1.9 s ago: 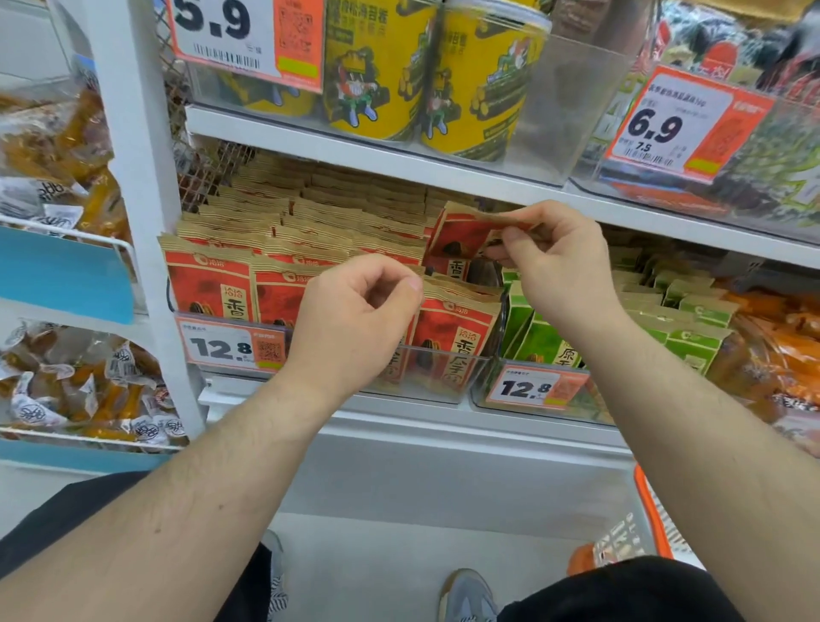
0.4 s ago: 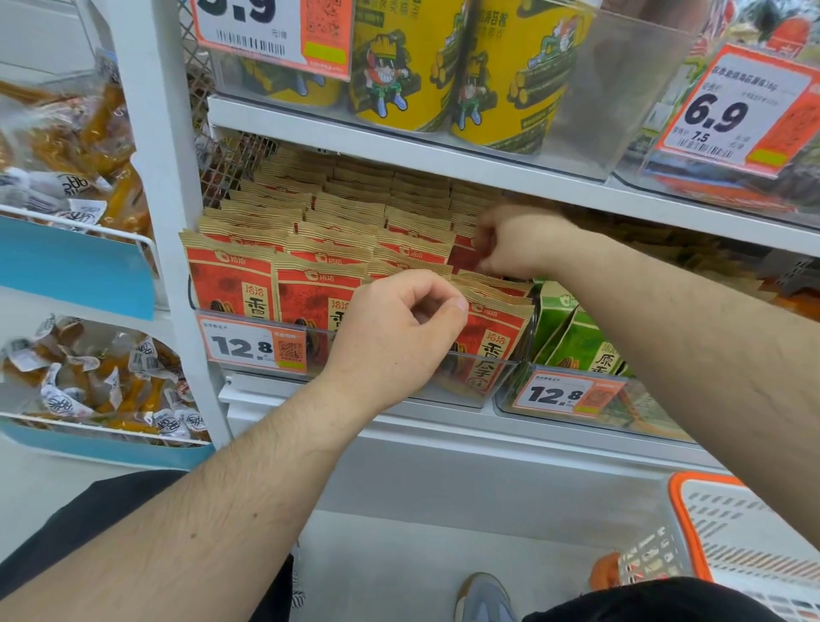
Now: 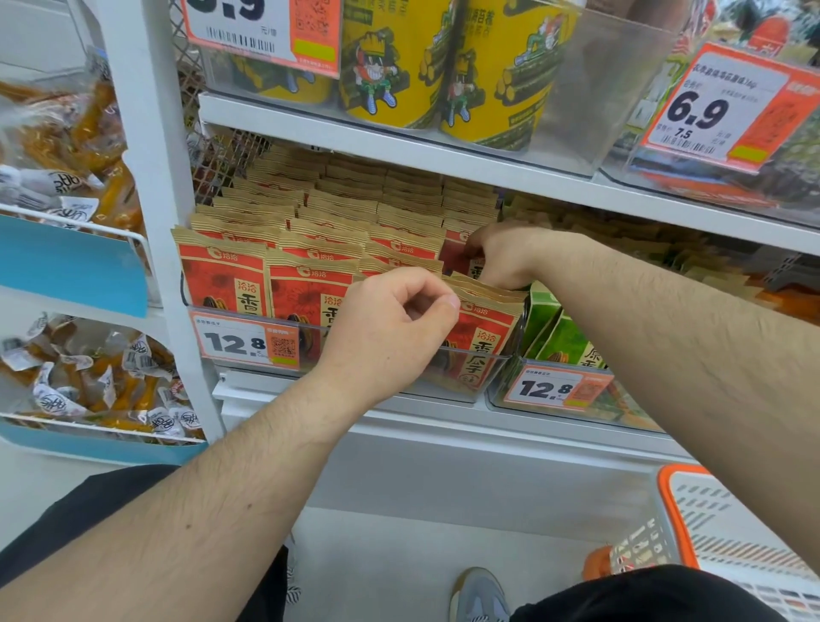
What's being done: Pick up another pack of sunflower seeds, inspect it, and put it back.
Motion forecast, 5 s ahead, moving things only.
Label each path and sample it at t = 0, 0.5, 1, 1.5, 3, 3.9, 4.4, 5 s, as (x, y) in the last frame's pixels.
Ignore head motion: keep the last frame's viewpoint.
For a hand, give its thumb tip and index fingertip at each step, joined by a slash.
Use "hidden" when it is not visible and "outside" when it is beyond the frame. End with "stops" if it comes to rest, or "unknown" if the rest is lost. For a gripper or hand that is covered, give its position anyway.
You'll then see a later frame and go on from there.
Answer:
red sunflower seed packet: hidden (478, 277) (486, 268) (520, 282) (492, 388) (508, 317) (505, 310) (553, 308)
left hand: (450, 298)/(460, 312) (457, 300)/(468, 315) (468, 282)/(456, 217) (499, 266)/(514, 236) (488, 319)/(505, 324) (509, 374)/(510, 331) (488, 369)/(505, 324) (523, 334)/(477, 293)
right hand: (460, 298)/(467, 256) (504, 273)/(491, 265) (536, 246)/(519, 242) (585, 188)/(556, 182) (541, 318)/(535, 352) (533, 413)/(508, 343) (531, 445)/(500, 325) (537, 374)/(548, 291)

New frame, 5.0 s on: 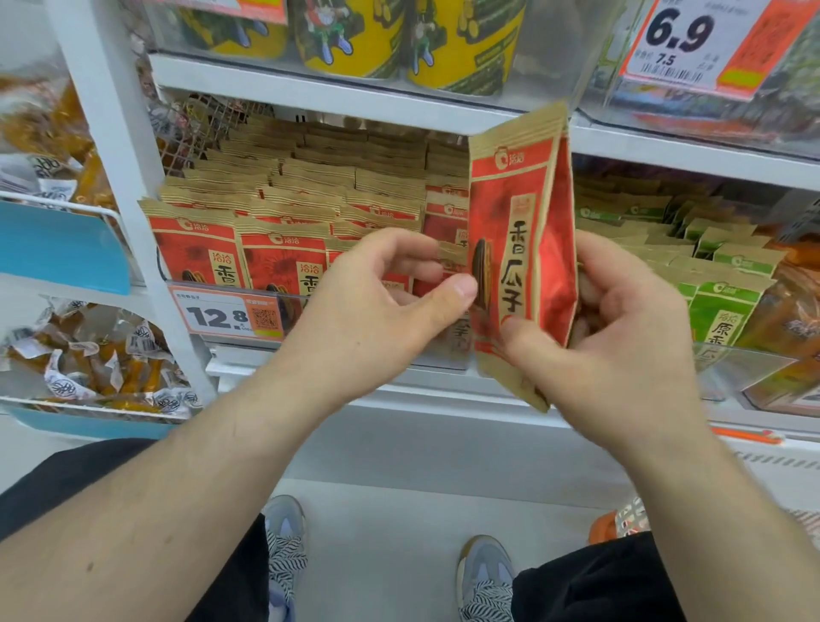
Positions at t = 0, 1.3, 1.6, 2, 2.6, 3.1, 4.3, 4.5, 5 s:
red sunflower seed packet: (519, 254) (477, 346) (486, 313) (476, 296) (474, 292) (471, 278) (516, 290) (644, 152) (496, 170)
left hand: (486, 282)/(445, 246) (461, 302)/(477, 307) (467, 323)/(487, 302) (458, 313)/(479, 295) (455, 325)/(475, 296) (479, 351)/(478, 275) (477, 315)/(488, 287) (389, 206)/(401, 202) (450, 264)/(455, 238)
right hand: (503, 323)/(511, 236) (513, 282)/(508, 320) (517, 285)/(508, 329) (512, 318)/(492, 340) (481, 354)/(474, 313) (482, 279)/(489, 280) (590, 282)/(566, 275) (764, 145)/(701, 158) (530, 164)/(509, 123)

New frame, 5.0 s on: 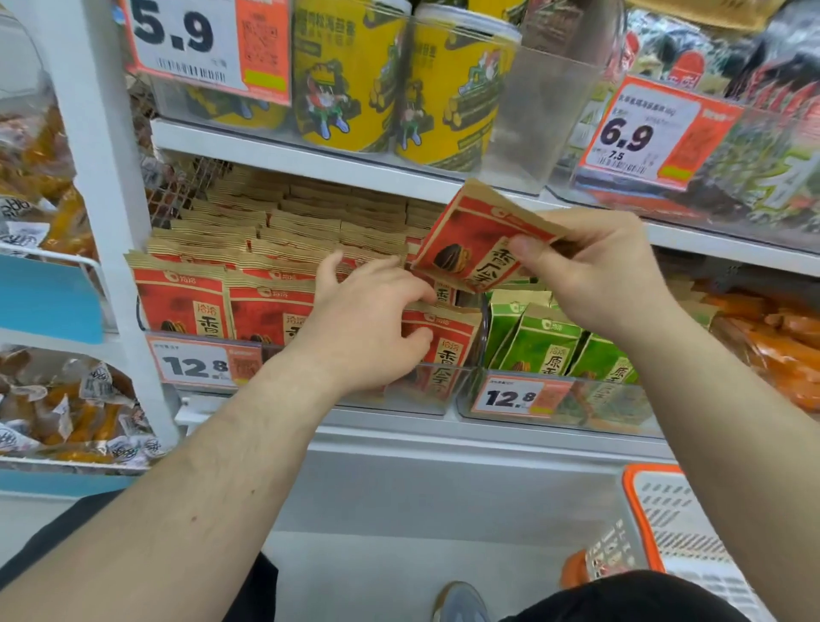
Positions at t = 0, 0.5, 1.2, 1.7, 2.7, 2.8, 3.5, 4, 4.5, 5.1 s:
red sunflower seed packet: (479, 244) (444, 281) (433, 271) (439, 277) stops
red sunflower seed packet: hidden hidden hidden (446, 298) (458, 418) (444, 423) (457, 437) (456, 390) (462, 334) (470, 338)
left hand: (434, 320)/(438, 294) (427, 317)/(440, 298) (424, 316)/(442, 296) (428, 310)/(430, 306) (459, 314)/(448, 315) (450, 322)/(455, 325) (446, 319)/(467, 331) (460, 338)/(470, 340) (461, 359)/(468, 328) (459, 359)/(472, 330)
right hand: (508, 238)/(491, 204) (476, 259)/(466, 259) (434, 268)/(437, 238) (460, 290)/(449, 301) (485, 314)/(502, 298) (471, 326)/(492, 315) (501, 338)/(500, 377) (474, 377)/(472, 391) (477, 461)/(470, 363) (486, 434)/(474, 351)

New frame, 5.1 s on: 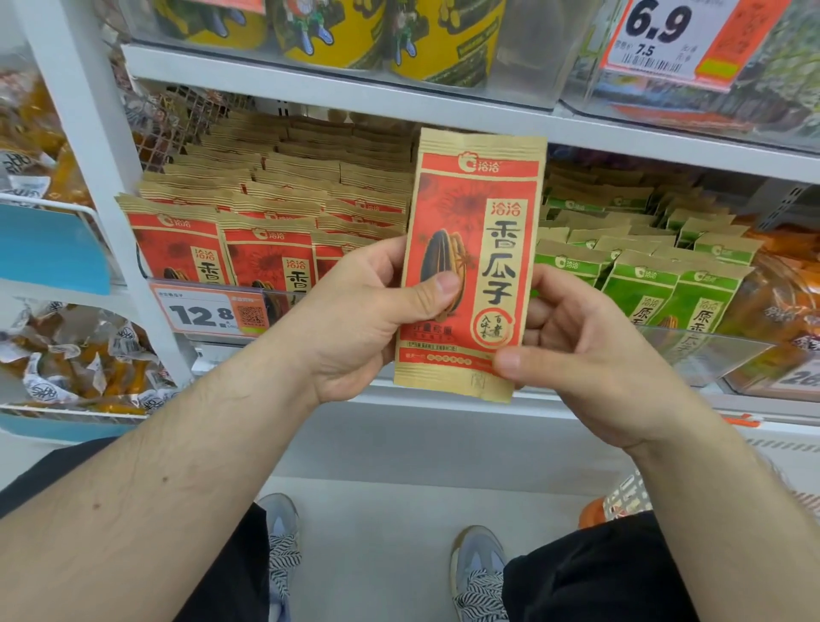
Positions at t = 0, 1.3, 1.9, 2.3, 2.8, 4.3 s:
red sunflower seed packet: (469, 265) (475, 379) (484, 293) (477, 277) (483, 259) (494, 334)
left hand: (456, 287)/(473, 261) (461, 304)/(480, 301) (461, 304)/(484, 283) (451, 333)/(477, 284) (446, 350)/(481, 261) (463, 322)/(472, 285)
right hand: (483, 361)/(477, 284) (533, 273)/(526, 315) (491, 307)/(479, 309) (513, 352)/(472, 297) (511, 350)/(479, 284) (513, 329)/(456, 288)

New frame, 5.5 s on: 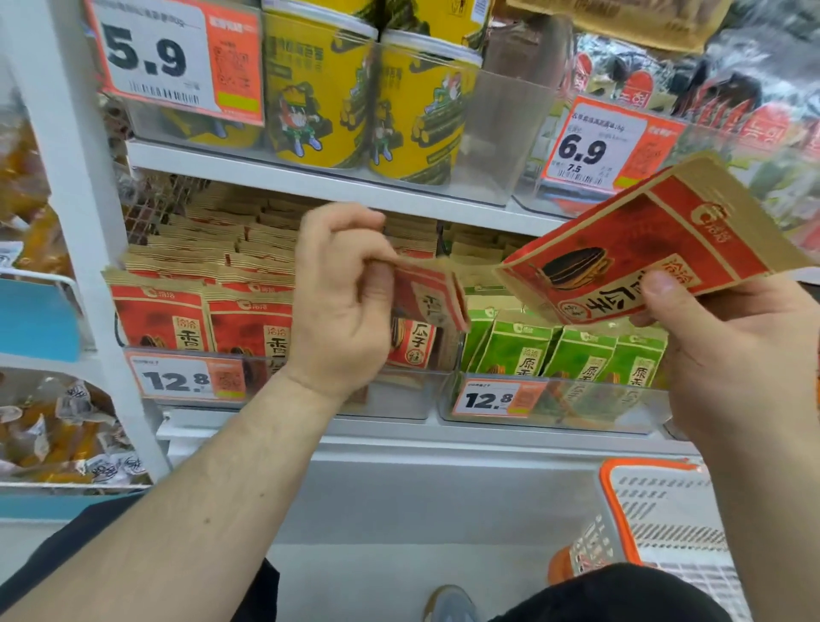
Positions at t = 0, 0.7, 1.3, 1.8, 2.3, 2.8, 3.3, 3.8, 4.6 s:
red sunflower seed packet: (647, 246) (426, 289) (421, 329) (405, 291) (408, 305) stops
red sunflower seed packet: (427, 298) (356, 366) (347, 359) (322, 430) (374, 431) (421, 469) (433, 436) (431, 365) (430, 356)
left hand: (381, 248)/(397, 244) (335, 288)/(351, 288) (328, 285)/(343, 285) (337, 337)/(345, 349) (383, 338)/(398, 347) (414, 349)/(422, 362) (433, 381)/(444, 381) (419, 364)/(432, 356) (406, 399)/(429, 350)
right hand: (650, 270)/(665, 267) (440, 295)/(440, 276) (437, 300)/(430, 270) (422, 367)/(398, 343) (383, 350)/(403, 343) (478, 343)/(472, 383) (483, 335)/(474, 364) (440, 422)/(430, 384) (474, 490)/(416, 365)

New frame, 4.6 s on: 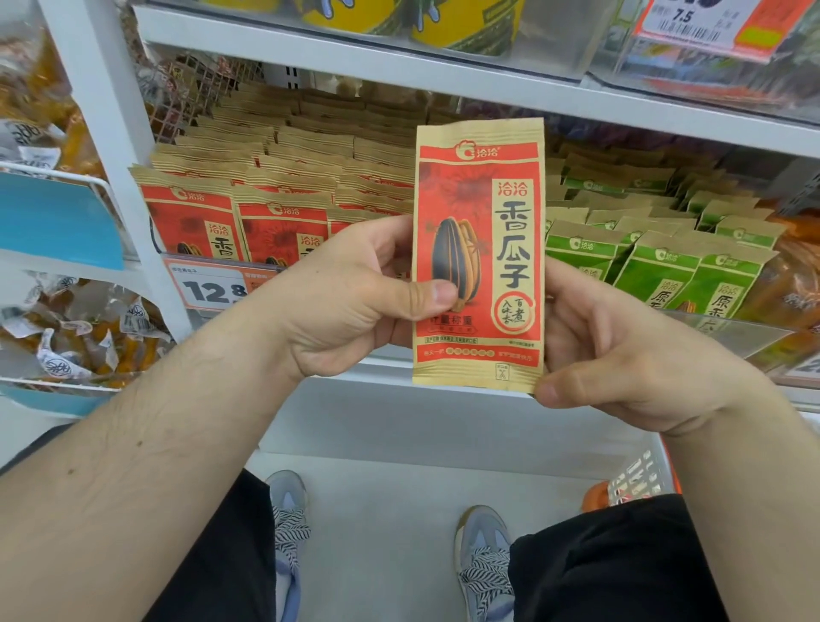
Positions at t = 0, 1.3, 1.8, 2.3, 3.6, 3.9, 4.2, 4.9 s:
red sunflower seed packet: (478, 257) (488, 344) (478, 285) (472, 270) (519, 236) (526, 159) (477, 191) (449, 258)
left hand: (449, 304)/(477, 252) (461, 254)/(479, 254) (467, 261)/(480, 247) (461, 272)/(475, 255) (502, 271)/(478, 209) (388, 191)/(391, 178) (389, 210)/(396, 195) (408, 225)/(418, 214)
right hand: (522, 404)/(462, 268) (535, 240)/(523, 285) (503, 287)/(489, 313) (506, 353)/(477, 310) (546, 213)/(551, 194) (553, 135)/(553, 120) (497, 167)/(489, 151) (454, 218)/(453, 188)

